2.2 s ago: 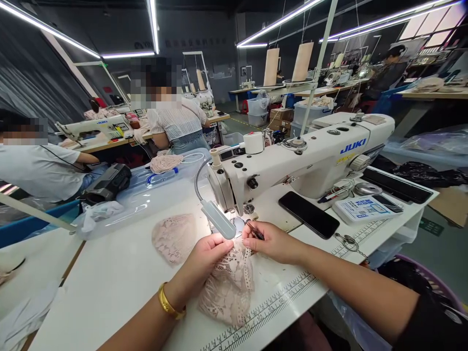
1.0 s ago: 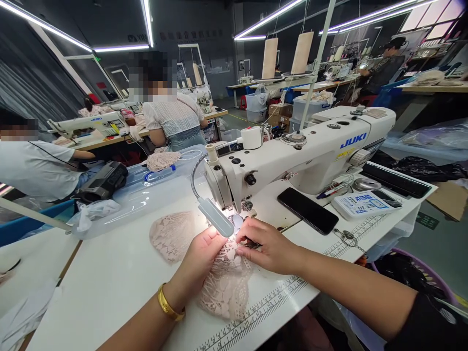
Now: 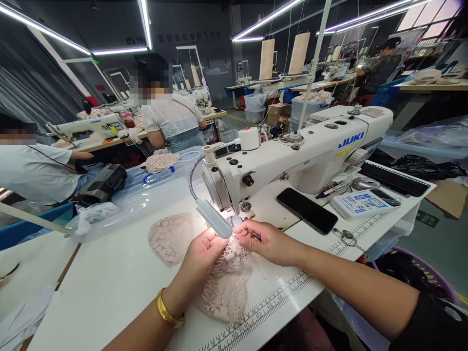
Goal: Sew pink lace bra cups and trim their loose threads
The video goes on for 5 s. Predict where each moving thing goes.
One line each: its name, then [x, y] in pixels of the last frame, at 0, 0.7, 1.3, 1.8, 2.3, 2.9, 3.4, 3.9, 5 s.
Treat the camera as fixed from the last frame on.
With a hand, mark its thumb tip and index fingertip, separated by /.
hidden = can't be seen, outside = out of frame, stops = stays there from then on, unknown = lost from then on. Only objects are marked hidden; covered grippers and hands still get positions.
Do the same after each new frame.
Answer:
pink lace bra cup: [226, 281] [227, 281] [229, 281] [232, 275] [235, 275] [235, 275] [236, 276] [235, 275] [237, 269]
dark metal thread snips: [252, 234] [255, 250] [254, 241] [253, 257] [251, 249] [254, 239] stops
left hand: [234, 235]/[236, 237] [233, 239]/[231, 237] [231, 240]/[225, 247] [233, 241]/[225, 246] [237, 244]/[229, 252] [237, 245]/[223, 253] [238, 246]/[228, 254] [240, 247]/[234, 245] [228, 238]/[222, 241]
right hand: [238, 241]/[243, 242] [245, 250]/[238, 253] [244, 245]/[245, 247] [242, 256]/[243, 257] [244, 247]/[247, 250] [240, 246]/[243, 245] [243, 242]/[248, 243] [244, 246]/[248, 247] [241, 242]/[245, 240]

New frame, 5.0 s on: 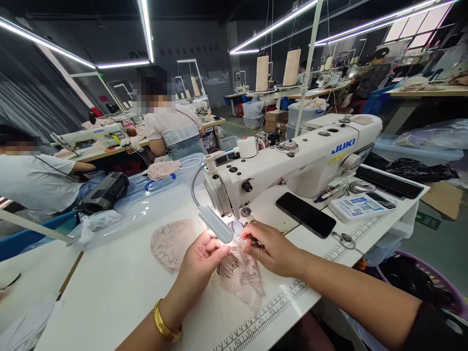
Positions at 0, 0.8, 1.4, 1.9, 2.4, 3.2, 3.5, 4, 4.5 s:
dark metal thread snips: [255, 243] [254, 246] [253, 231] [254, 234] [255, 246] [249, 247] [259, 243] [256, 233] [256, 234]
left hand: [230, 243]/[224, 246] [231, 245]/[227, 257] [239, 245]/[240, 246] [236, 244]/[235, 248] [236, 243]/[230, 259] [246, 252]/[231, 269] [241, 249]/[228, 267] [238, 246]/[233, 264] unknown
right hand: [242, 247]/[246, 245] [236, 265]/[239, 246] [240, 239]/[245, 244] [243, 238]/[243, 241] [243, 246]/[242, 248] [251, 249]/[250, 247] [250, 243]/[250, 248] [242, 245]/[244, 244] [241, 244]/[242, 241]

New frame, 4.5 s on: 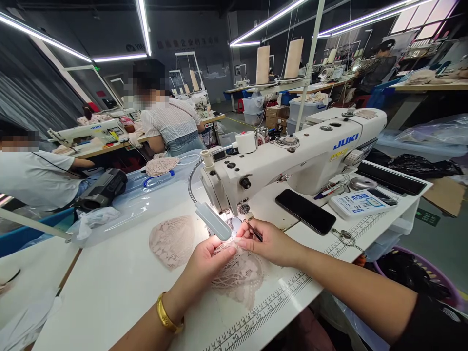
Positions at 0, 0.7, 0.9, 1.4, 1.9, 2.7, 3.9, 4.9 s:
pink lace bra cup: [238, 271] [239, 269] [238, 268] [238, 267] [238, 271] [231, 301] [230, 293] [230, 291]
dark metal thread snips: [254, 231] [256, 226] [256, 225] [258, 223] [251, 222] [267, 214] stops
right hand: [239, 242]/[240, 239] [240, 237]/[242, 233] [240, 236]/[242, 231] [243, 232]/[243, 228] [248, 232]/[247, 222] [250, 278]/[238, 291] [237, 241]/[241, 241] [246, 238]/[243, 247]

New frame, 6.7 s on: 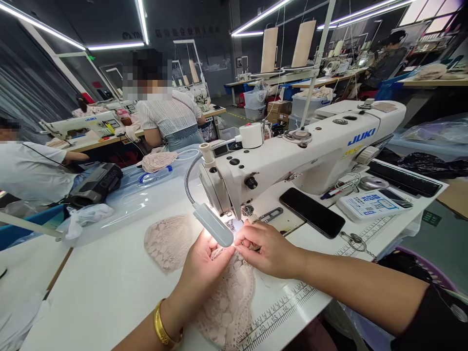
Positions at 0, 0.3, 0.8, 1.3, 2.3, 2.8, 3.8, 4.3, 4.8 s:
dark metal thread snips: [271, 214] [271, 214] [271, 214] [256, 221] [248, 245] [248, 244] [247, 246] [249, 245] [253, 251]
left hand: [235, 243]/[231, 230] [232, 245]/[226, 243] [236, 248]/[226, 253] [233, 241]/[230, 228] [229, 244]/[228, 243] [230, 242]/[229, 241] [231, 244]/[224, 255] [232, 244]/[229, 246] [232, 251]/[218, 258]
right hand: [239, 247]/[239, 249] [242, 246]/[242, 250] [248, 250]/[250, 250] [256, 223]/[258, 230] [242, 252]/[234, 241] [241, 251]/[233, 242] [242, 253]/[234, 244] [240, 248]/[234, 246] [244, 257]/[235, 252]

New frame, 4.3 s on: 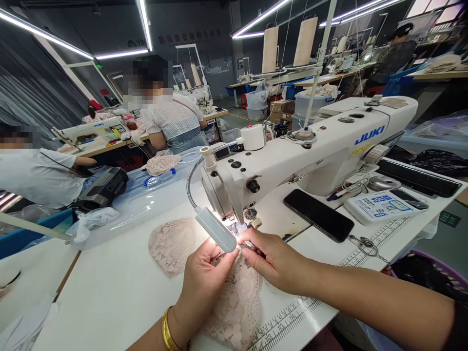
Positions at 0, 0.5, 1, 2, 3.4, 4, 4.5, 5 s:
pink lace bra cup: [235, 301] [235, 302] [234, 301] [236, 300] [231, 302] [231, 296] [236, 293] [232, 279]
dark metal thread snips: [253, 250] [257, 256] [253, 249] [249, 247] [266, 234] [292, 230] stops
left hand: [235, 249]/[233, 250] [236, 255]/[221, 262] [239, 246]/[234, 243] [241, 246]/[237, 238] [239, 249]/[232, 247] [232, 244]/[225, 255] [235, 254]/[242, 254] [232, 247]/[237, 253]
right hand: [244, 252]/[237, 251] [248, 263]/[238, 257] [246, 251]/[237, 245] [245, 255]/[237, 243] [257, 238]/[261, 234] [245, 248]/[244, 246] [256, 243]/[252, 254] [255, 237]/[245, 244]

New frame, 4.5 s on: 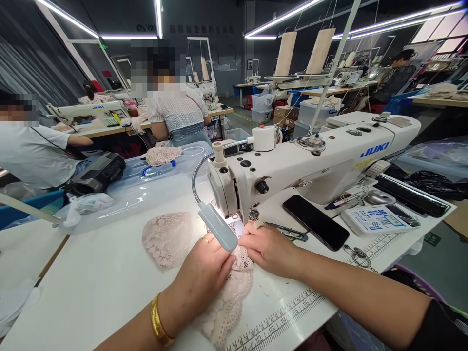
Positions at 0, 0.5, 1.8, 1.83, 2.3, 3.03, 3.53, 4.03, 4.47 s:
pink lace bra cup: [230, 292] [226, 278] [238, 256] [238, 256] [218, 270] [237, 257] [238, 255] [239, 253] [200, 232]
left hand: [231, 253]/[239, 253] [229, 245]/[233, 252] [231, 256]/[232, 271] [231, 253]/[233, 268] [230, 232]/[234, 248] [230, 264]/[237, 272] [231, 257]/[233, 269] [230, 257]/[237, 266] [227, 254]/[235, 261]
right hand: [253, 244]/[248, 254] [252, 238]/[242, 244] [243, 257]/[241, 251] [243, 253]/[240, 251] [241, 232]/[242, 241] [250, 252]/[243, 259] [252, 246]/[244, 254] [252, 244]/[244, 253] [256, 242]/[246, 249]

